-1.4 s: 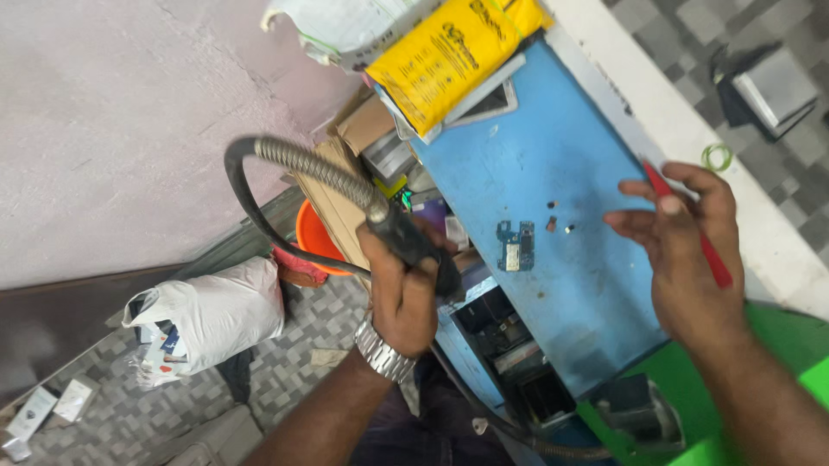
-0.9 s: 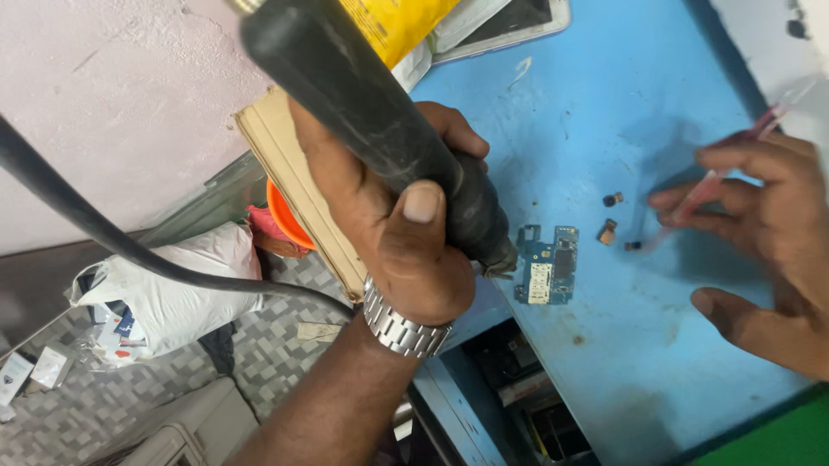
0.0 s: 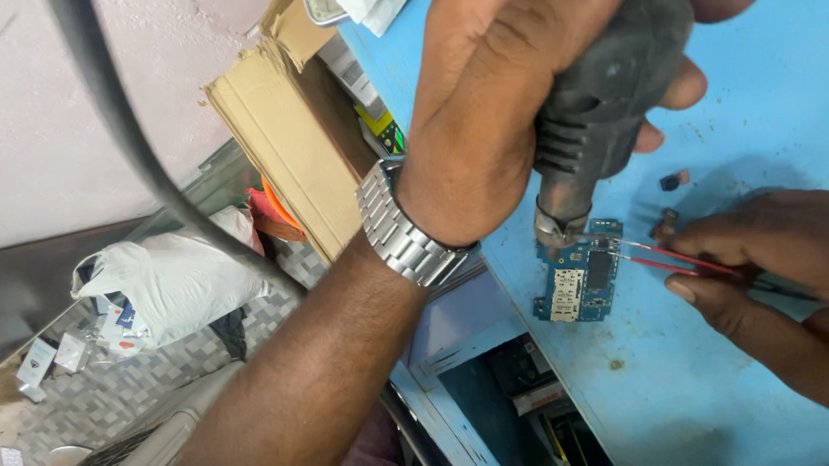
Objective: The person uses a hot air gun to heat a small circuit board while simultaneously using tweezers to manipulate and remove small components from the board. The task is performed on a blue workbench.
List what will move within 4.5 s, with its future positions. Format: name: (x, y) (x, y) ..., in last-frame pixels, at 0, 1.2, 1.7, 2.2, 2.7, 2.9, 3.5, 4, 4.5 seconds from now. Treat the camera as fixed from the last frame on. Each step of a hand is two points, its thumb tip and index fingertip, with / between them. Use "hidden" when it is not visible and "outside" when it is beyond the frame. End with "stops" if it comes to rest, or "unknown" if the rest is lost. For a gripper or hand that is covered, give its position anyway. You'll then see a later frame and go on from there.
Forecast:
black hot air gun: (609, 91) (511, 145) (506, 151) (483, 151) (482, 153) (481, 153) (479, 153) (482, 156) (483, 162)
red tweezers: (719, 271) (572, 295) (571, 315) (562, 305) (558, 304) (560, 305) (564, 305) (558, 304) (550, 303)
left hand: (529, 17)/(602, 4) (505, 163)/(505, 82) (493, 172)/(494, 77) (468, 175)/(459, 87) (466, 177)/(459, 86) (465, 178)/(452, 84) (463, 178)/(450, 83) (465, 183)/(451, 84) (471, 186)/(457, 87)
right hand: (680, 288)/(677, 242) (579, 318)/(593, 313) (575, 337)/(603, 330) (570, 329)/(594, 327) (570, 327)/(596, 327) (572, 328)/(599, 329) (579, 328)/(606, 324) (570, 328)/(599, 328) (563, 326)/(591, 328)

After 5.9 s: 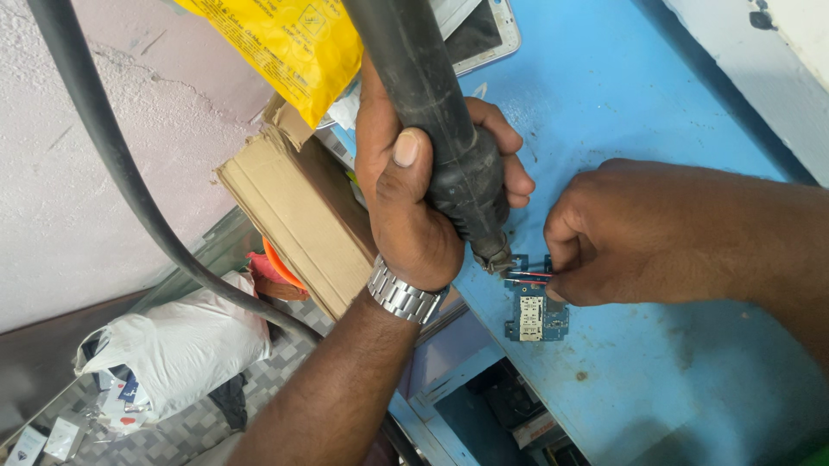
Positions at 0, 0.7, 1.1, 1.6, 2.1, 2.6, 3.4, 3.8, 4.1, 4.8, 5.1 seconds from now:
left hand: (406, 141)/(399, 33) (408, 147)/(405, 36) (409, 146)/(412, 46) (408, 145)/(400, 39) (408, 146)/(400, 40) (408, 146)/(398, 39) (405, 150)/(396, 42) (406, 149)/(397, 41) (406, 149)/(397, 41) (406, 150)/(402, 44) (409, 150)/(404, 43)

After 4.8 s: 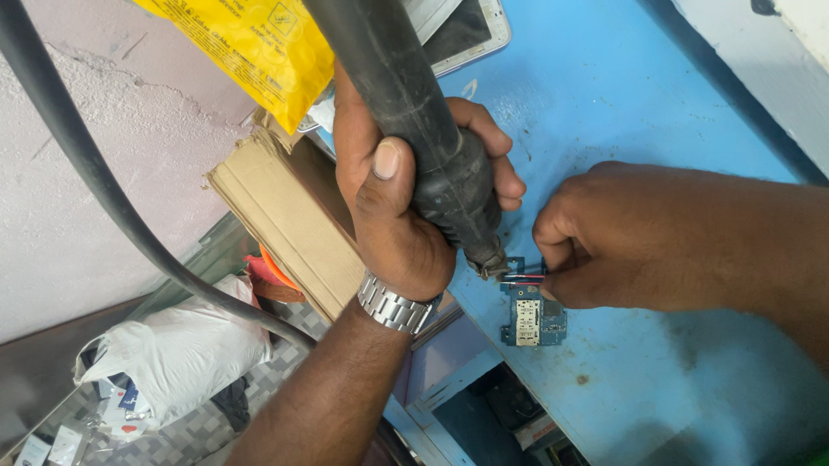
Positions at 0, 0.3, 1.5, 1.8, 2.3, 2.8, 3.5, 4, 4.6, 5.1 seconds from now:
red tweezers: (538, 278) (541, 279) (543, 278) (541, 278) (540, 278) (539, 278) (539, 278) (540, 279) (554, 279) (583, 271)
left hand: (386, 154)/(383, 39) (389, 155)/(385, 38) (388, 156)/(377, 40) (381, 161)/(365, 49) (382, 161)/(368, 52) (381, 161)/(367, 54) (381, 161)/(372, 57) stops
right hand: (554, 301)/(598, 302) (554, 303)/(599, 304) (556, 301)/(604, 301) (553, 301)/(601, 302) (553, 301)/(602, 299) (552, 302)/(601, 301) (552, 302)/(601, 300) (547, 302)/(602, 303) (565, 302)/(613, 303) (598, 297)/(630, 300)

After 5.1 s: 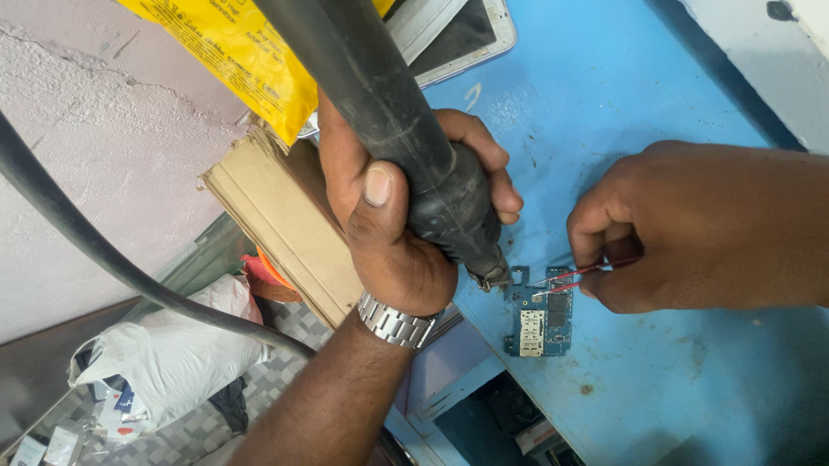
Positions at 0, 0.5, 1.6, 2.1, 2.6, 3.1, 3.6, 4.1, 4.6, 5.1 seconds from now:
black hot air gun: (399, 127) (392, 127) (384, 127) (355, 137) (346, 136) (345, 134) (340, 139) (345, 141) stops
red tweezers: (583, 274) (589, 234) (563, 252) (593, 219) (583, 219) (574, 219) (574, 221) (588, 219) stops
small blue circuit board: (539, 316) (539, 316) (519, 312) stops
left hand: (376, 175)/(361, 58) (372, 176)/(362, 66) (366, 178)/(355, 70) (368, 204)/(342, 96) (346, 192)/(327, 97) (346, 195)/(335, 101) (368, 179)/(353, 94) (352, 193)/(331, 104) (357, 205)/(324, 104) (360, 203)/(319, 98)
right hand: (598, 301)/(631, 304) (598, 294)/(580, 274) (571, 303)/(577, 290) (579, 261)/(594, 251) (552, 297)/(603, 244) (544, 292)/(602, 240) (544, 296)/(602, 241) (577, 295)/(593, 237) (581, 288)/(594, 240) (582, 284)/(592, 239)

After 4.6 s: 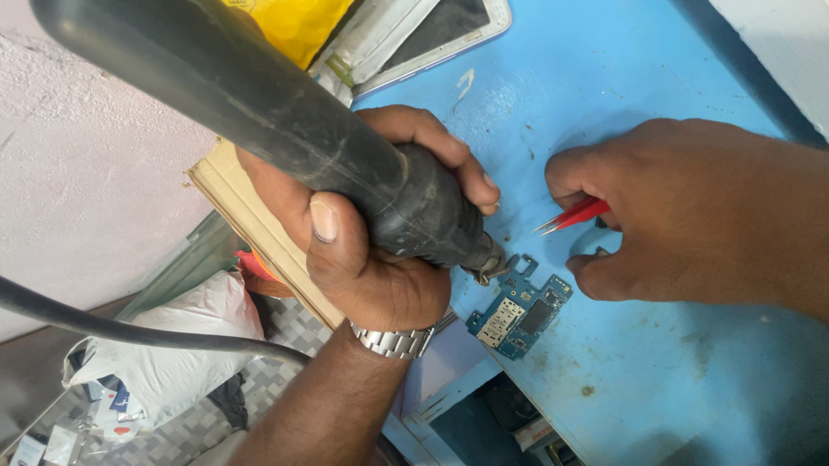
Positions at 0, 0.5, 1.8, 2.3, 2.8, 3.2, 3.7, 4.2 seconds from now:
black hot air gun: (311, 140) (316, 138) (323, 139) (327, 139) (330, 137) (328, 136) stops
red tweezers: (591, 210) (591, 210) (591, 212) (588, 210) (592, 203) (565, 213) (559, 217) (553, 217)
left hand: (324, 213)/(295, 96) (328, 210)/(289, 89) (338, 205)/(304, 90) (340, 205)/(307, 87) (335, 201)/(298, 80) (334, 205)/(303, 86) (330, 202)/(311, 98) (334, 205)/(321, 100)
right hand: (583, 284)/(597, 233) (584, 280)/(595, 231) (598, 262)/(595, 232) (594, 262)/(594, 234) (589, 252)/(599, 233) (574, 218)/(599, 242) (566, 218)/(604, 250) (558, 222)/(597, 253)

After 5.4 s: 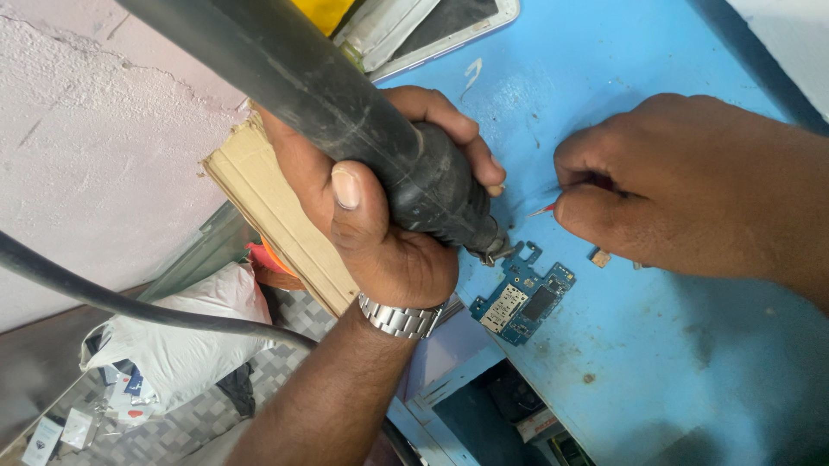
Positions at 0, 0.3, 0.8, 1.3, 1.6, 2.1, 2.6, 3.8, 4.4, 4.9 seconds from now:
red tweezers: (553, 206) (591, 194) (592, 195) (592, 193) (592, 193) (592, 190) (593, 191) (592, 198) (580, 210) (577, 214)
right hand: (571, 208)/(601, 233) (567, 218)/(612, 241) (568, 223)/(612, 241) (563, 224)/(610, 237) (563, 224)/(614, 239) (566, 220)/(617, 236) (564, 224)/(615, 239) (573, 231)/(618, 242) (581, 248)/(569, 240) (569, 250)/(560, 245)

